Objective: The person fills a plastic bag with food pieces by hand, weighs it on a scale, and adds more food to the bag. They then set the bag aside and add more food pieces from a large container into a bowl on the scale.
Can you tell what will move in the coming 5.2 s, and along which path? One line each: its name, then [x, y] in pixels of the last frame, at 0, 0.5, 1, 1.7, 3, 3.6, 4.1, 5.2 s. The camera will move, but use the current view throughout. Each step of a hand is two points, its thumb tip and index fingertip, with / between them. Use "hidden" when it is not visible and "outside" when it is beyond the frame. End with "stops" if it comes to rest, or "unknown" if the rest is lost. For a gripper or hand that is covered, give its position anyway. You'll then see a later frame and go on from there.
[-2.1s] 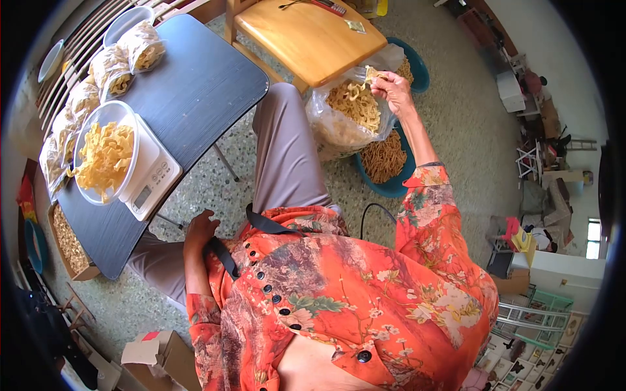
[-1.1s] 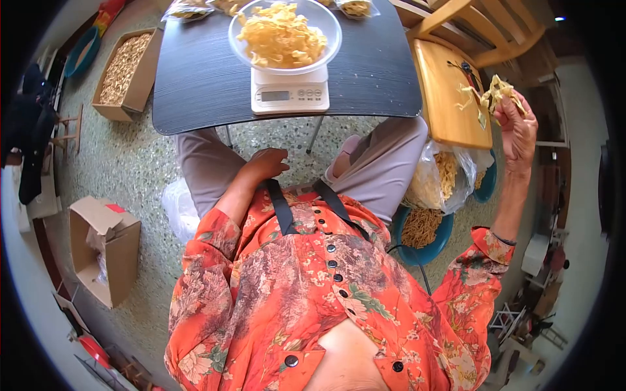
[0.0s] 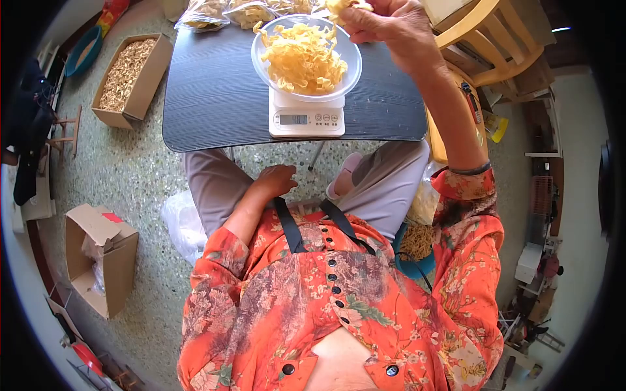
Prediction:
small bunch of dried yellow food strips: hidden hidden hidden hidden [450, 192] [472, 162] [428, 87] [363, 28]
left hand: [295, 185]/[292, 174] [297, 184]/[293, 175] [294, 187]/[292, 174] [290, 190]/[288, 180] [293, 190]/[290, 180] [294, 190]/[291, 180] [319, 197]/[328, 189] [312, 14]/[311, 10]
right hand: [345, 6]/[347, 13] [332, 25]/[335, 28] [406, 54]/[406, 54] [428, 196]/[427, 193] [454, 191]/[452, 189] [475, 164]/[471, 158] [443, 90]/[422, 86] [357, 17]/[350, 15]

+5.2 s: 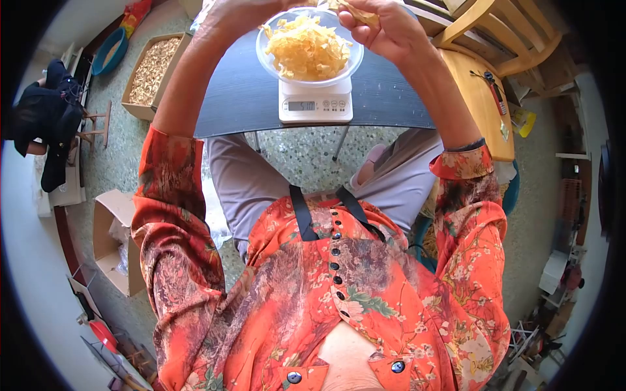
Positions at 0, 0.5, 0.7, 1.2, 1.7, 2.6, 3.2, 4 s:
small bunch of dried yellow food strips: [356, 13] [358, 14] [363, 19] [364, 19] [352, 21] [366, 20] [381, 38] [377, 41]
left hand: [299, 5]/[299, 2] [304, 25]/[290, 25] [309, 31]/[292, 30] [301, 21]/[294, 12] outside [307, 4]/[310, 0] [312, 28]/[307, 25] outside/[306, 4]
right hand: [349, 3]/[342, 2] [361, 6]/[348, 0] [362, 6]/[347, 5] [349, 3]/[341, 2] [338, 6]/[327, 7] [360, 7]/[351, 3] [377, 24]/[372, 16] [370, 28]/[367, 19]

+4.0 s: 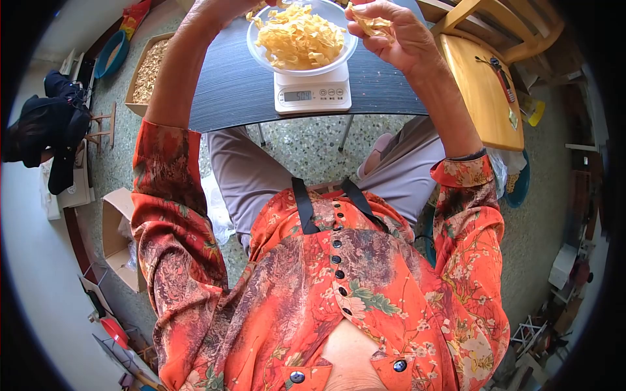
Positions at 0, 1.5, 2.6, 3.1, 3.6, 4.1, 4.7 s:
left hand: outside outside [298, 2]/outside outside outside outside outside
right hand: [362, 11]/[360, 2] [360, 0]/outside [366, 7]/[367, 8] [361, 7]/[361, 6] [363, 8]/[363, 8] [369, 9]/[361, 11] outside

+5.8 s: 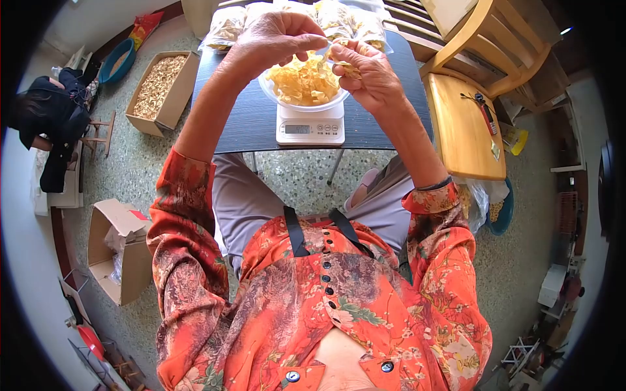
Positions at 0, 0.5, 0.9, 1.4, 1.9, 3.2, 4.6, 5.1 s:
small bunch of dried yellow food strips: [348, 68] [357, 73] [370, 77] [362, 71] [352, 72] [375, 77] [364, 76] [371, 77]
left hand: [326, 42]/[322, 39] [326, 39]/[321, 37] [326, 34]/[328, 35] [356, 56]/[357, 48] [346, 65]/[346, 62] [338, 38]/[335, 34] [330, 32]/[329, 33] [314, 34]/[312, 31]
right hand: [336, 46]/[336, 46] [347, 48]/[346, 46] [364, 55]/[361, 54] [357, 52]/[348, 51] [350, 50]/[333, 48] [378, 51]/[362, 57] [369, 41]/[346, 51] [373, 52]/[358, 57]

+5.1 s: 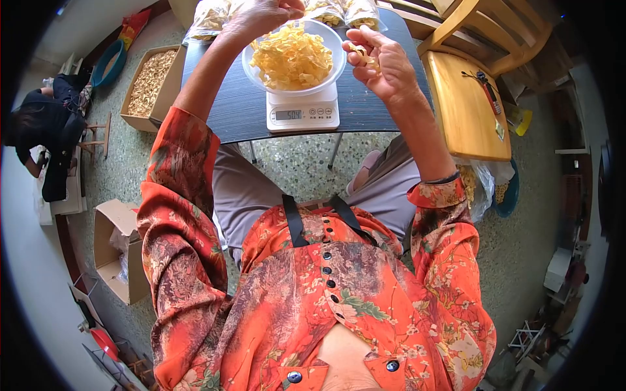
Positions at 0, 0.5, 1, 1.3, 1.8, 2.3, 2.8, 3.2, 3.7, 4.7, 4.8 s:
small bunch of dried yellow food strips: [365, 56] [364, 55] [354, 65] [341, 44] [330, 42] hidden hidden hidden hidden hidden hidden
left hand: [300, 14]/[298, 12] [319, 16]/[318, 13] [349, 58]/[352, 50] [330, 36]/[334, 32] [318, 34]/[317, 31] [288, 22]/[286, 18] [274, 27]/[271, 22] [270, 36]/[265, 31] [272, 32]/[267, 30] [348, 212]/[347, 206] [351, 215]/[350, 210]
right hand: [366, 30]/[350, 35] [371, 24]/[346, 31] [361, 22]/[330, 19] [349, 27]/[335, 28] [340, 30]/[331, 30] [423, 73]/[413, 68] [449, 184]/[453, 183] [443, 183]/[443, 182] [444, 180]/[440, 180] [459, 182]/[463, 183] [465, 183]/[469, 184]

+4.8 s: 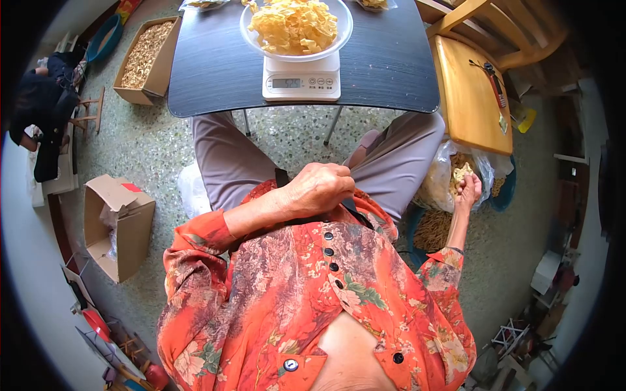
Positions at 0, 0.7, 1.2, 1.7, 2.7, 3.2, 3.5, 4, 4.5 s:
tangled clump of dried yellow food strips: [462, 174] [463, 160] [461, 158] [449, 150] [298, 137] [320, 141] [325, 135] [330, 129] [331, 133]
left hand: [350, 195]/[350, 190] [442, 157]/[430, 129] [464, 159]/[460, 155] [453, 147]/[452, 147] [312, 150]/[310, 133] [334, 155]/[335, 145] [330, 145]/[334, 129] [331, 141]/[325, 131] [340, 145]/[338, 134]
right hand: [466, 172]/[470, 173] [475, 162]/[474, 151] [464, 159]/[463, 155] [459, 149]/[456, 149] [306, 139]/[311, 138] [329, 140]/[330, 135] [337, 132]/[336, 128] [350, 122]/[349, 116] [357, 104]/[354, 100]

